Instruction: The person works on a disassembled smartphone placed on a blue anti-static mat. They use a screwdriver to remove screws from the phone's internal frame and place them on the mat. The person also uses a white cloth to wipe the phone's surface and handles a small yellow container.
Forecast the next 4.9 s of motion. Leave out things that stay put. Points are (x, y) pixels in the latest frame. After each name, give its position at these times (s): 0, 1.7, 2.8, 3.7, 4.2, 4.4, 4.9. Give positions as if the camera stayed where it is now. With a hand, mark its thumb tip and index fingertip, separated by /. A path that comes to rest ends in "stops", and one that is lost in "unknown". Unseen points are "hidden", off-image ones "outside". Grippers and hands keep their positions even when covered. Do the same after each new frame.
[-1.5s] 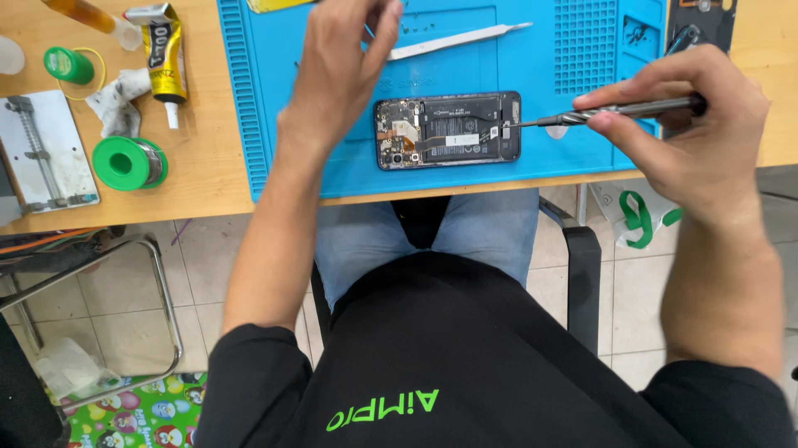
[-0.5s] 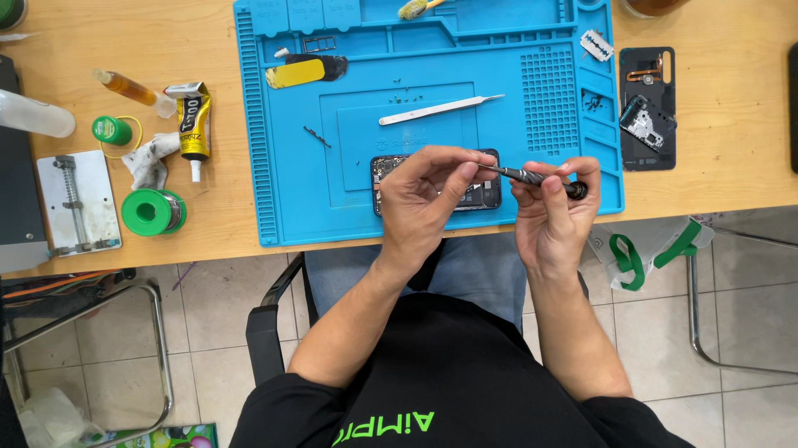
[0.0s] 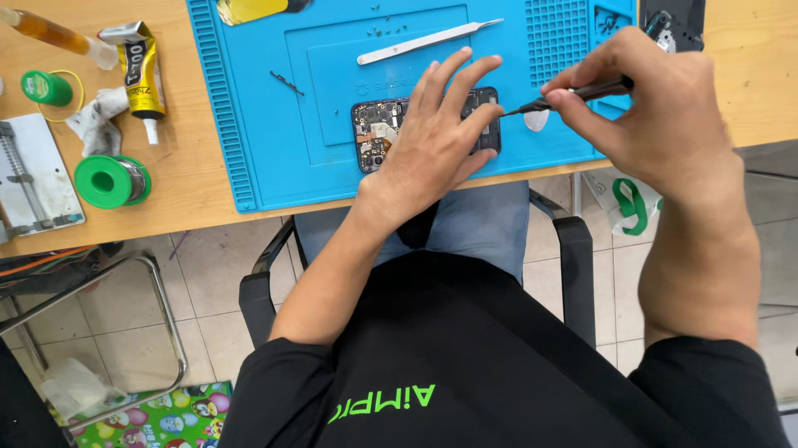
silver precision screwdriver: (567, 97) (545, 99) (539, 98) (570, 100) (543, 62) stops
right hand: (549, 94)/(585, 81) (530, 118)/(556, 87) (521, 114)/(550, 80) (582, 91)/(624, 77) (524, 60)/(543, 44) (520, 62)/(538, 45) (518, 69)/(534, 46)

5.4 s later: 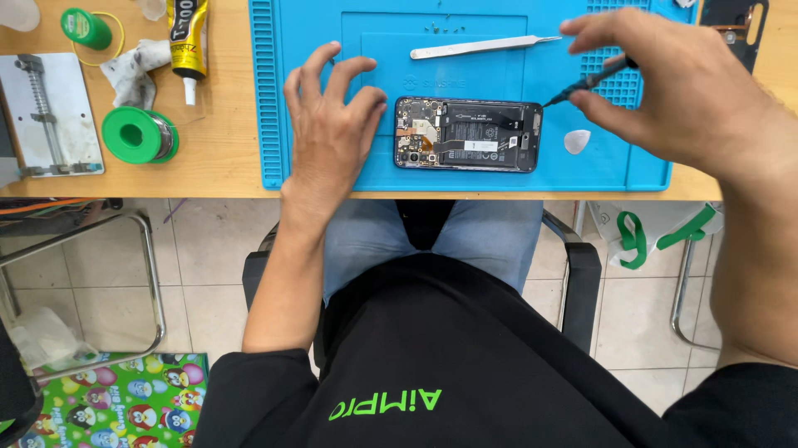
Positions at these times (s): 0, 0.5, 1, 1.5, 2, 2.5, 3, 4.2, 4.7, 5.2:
silver precision screwdriver: (591, 81) (598, 76) (597, 72) (587, 73) (554, 134) (585, 137) (607, 111) (605, 118) (611, 112) (607, 111)
left hand: (380, 95)/(373, 102) (379, 89)/(371, 97) (401, 106)/(391, 108) (393, 103)/(386, 105) (438, 132)/(440, 124) (492, 125)/(493, 126) (513, 165)/(521, 126) (520, 104)/(511, 129) (527, 110)/(520, 123) (530, 137)/(534, 107)
right hand: (573, 89)/(590, 52) (577, 93)/(598, 51) (579, 91)/(587, 41) (570, 88)/(585, 44) (574, 127)/(613, 107) (606, 134)/(639, 125) (583, 101)/(623, 89) (578, 116)/(610, 104) (581, 108)/(612, 96) (584, 106)/(616, 92)

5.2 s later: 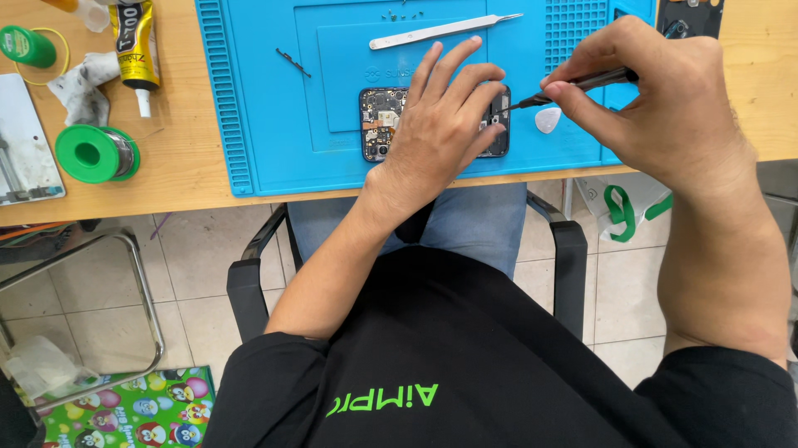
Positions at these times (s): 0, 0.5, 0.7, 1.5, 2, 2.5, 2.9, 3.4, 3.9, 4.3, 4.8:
silver precision screwdriver: (569, 90) (563, 87) (562, 83) (561, 85) (566, 93) (563, 93) (559, 96) (550, 98) (545, 87) (539, 86) (539, 81)
left hand: (499, 123)/(498, 92) (496, 156)/(506, 104) (498, 156)/(505, 101) (497, 158)/(496, 106) (488, 161)/(495, 108) (487, 160)/(494, 109) (486, 161)/(494, 108) (486, 150)/(486, 80) (429, 150)/(408, 85) (429, 166)/(419, 88) (433, 162)/(414, 89)
right hand: (545, 86)/(575, 69) (534, 86)/(562, 66) (534, 82)/(560, 57) (535, 84)/(557, 65) (542, 88)/(571, 76) (536, 89)/(557, 79) (522, 101)/(558, 90) (528, 105)/(529, 77) (519, 99)/(534, 62) (520, 100)/(529, 67) (516, 102)/(529, 58)

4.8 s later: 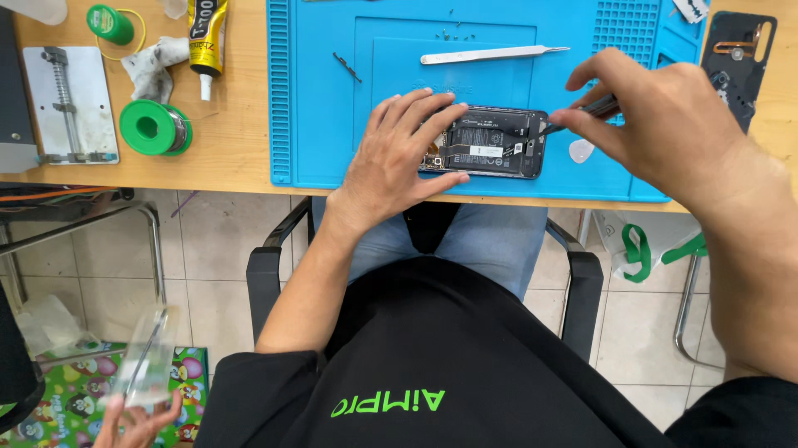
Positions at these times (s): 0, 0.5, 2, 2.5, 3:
silver precision screwdriver: (586, 112) (582, 120) (570, 22) stops
white cleaning cloth: (151, 71) (151, 71) (175, 52) (414, 118) (500, 130)
yellow T-7000 glue tube: (207, 37) (207, 37) (205, 19) stops
left hand: (469, 175)/(463, 105) (463, 172)/(462, 113) (174, 58)/(173, 59) (379, 76)/(363, 32) (484, 151)/(470, 81)
right hand: (559, 129)/(577, 90) (556, 136)/(572, 92) (600, 119)/(594, 120) (525, 150)/(513, 105) (488, 152)/(499, 129)

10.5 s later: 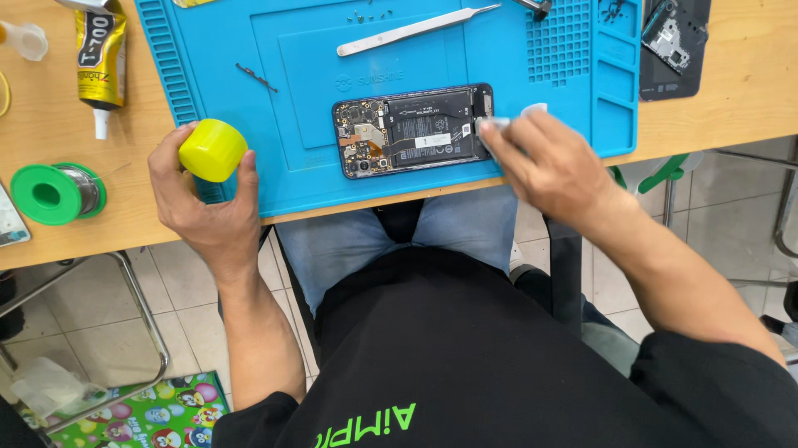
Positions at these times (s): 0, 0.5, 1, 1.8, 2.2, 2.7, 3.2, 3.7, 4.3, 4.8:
white cleaning cloth: (493, 126) (495, 152) (492, 115) (500, 101) (499, 101) (543, 119) (514, 72) (440, 84) (418, 90) (420, 81)
small yellow cap-like container: (213, 149) (218, 148) (214, 148) (214, 147) (213, 147) (211, 131) stops
left hand: (243, 145)/(188, 131) (248, 145)/(195, 131) (245, 143)/(191, 129) (247, 140)/(193, 127) (246, 142)/(189, 126) (251, 136)/(162, 72) (418, 182)/(367, 110) (342, 160)/(305, 127) (334, 157)/(312, 132) (328, 156)/(311, 134)
right hand: (494, 137)/(486, 123) (491, 165)/(484, 152) (493, 124)/(483, 113) (521, 109)/(492, 94) (496, 108)/(483, 107) (557, 111)/(554, 93) (518, 59)/(510, 52) (457, 93)/(426, 80) (437, 95)/(408, 85) (432, 77)/(415, 78)

